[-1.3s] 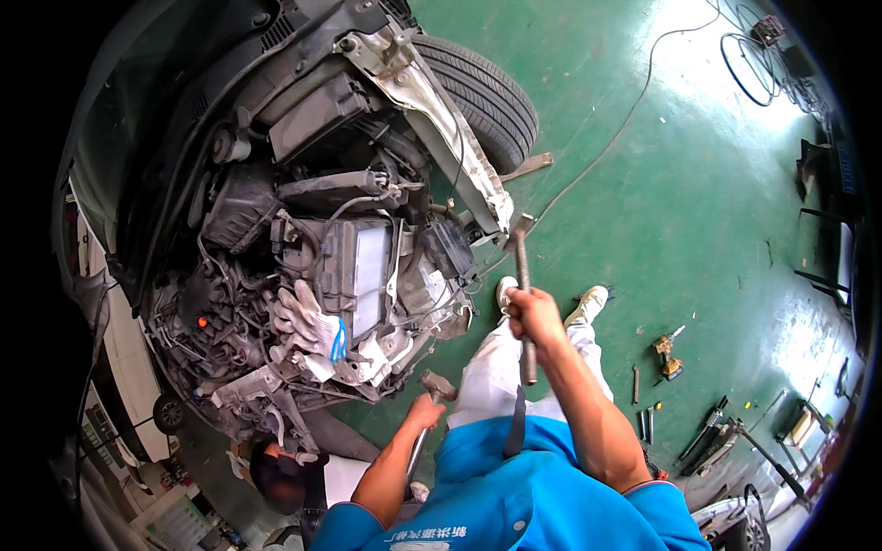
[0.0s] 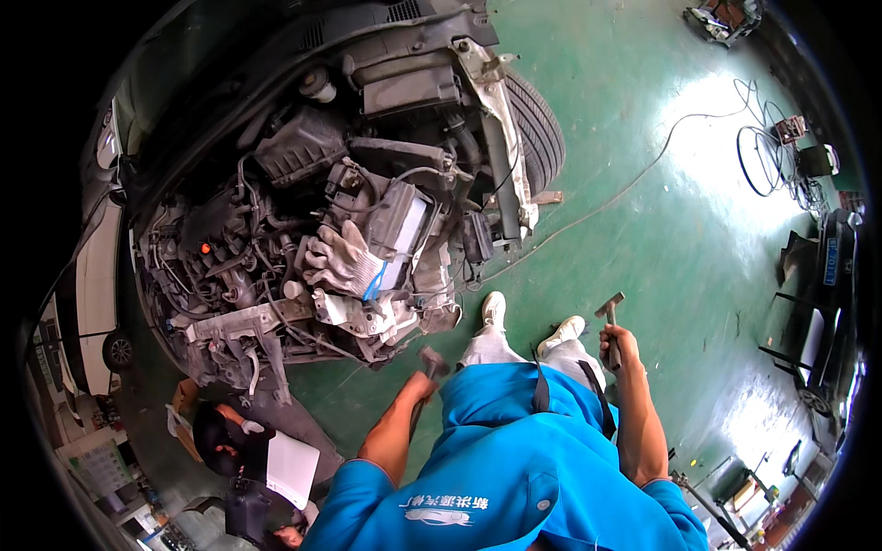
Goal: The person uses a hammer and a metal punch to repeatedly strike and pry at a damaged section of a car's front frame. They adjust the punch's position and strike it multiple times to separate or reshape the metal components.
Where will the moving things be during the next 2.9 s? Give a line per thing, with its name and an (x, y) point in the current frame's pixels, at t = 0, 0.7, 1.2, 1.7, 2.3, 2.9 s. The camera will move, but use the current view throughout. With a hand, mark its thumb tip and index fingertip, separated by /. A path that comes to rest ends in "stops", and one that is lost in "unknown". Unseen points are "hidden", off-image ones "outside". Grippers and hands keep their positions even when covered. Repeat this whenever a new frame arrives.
slim long-handled hammer: (612, 326) (632, 370) (658, 344) (606, 316) (539, 249) (539, 249)
heavy block-head hammer: (427, 377) (485, 391) (519, 360) (543, 314) (515, 251) (545, 263)
left hand: (436, 386)/(430, 392) (480, 405)/(472, 415) (511, 376)/(505, 380) (539, 344)/(534, 345) (523, 277)/(508, 269) (494, 358)/(479, 359)
right hand: (607, 324)/(606, 332) (637, 392)/(635, 382) (662, 363)/(663, 370) (611, 320)/(615, 329) (571, 279)/(570, 283) (628, 319)/(616, 319)

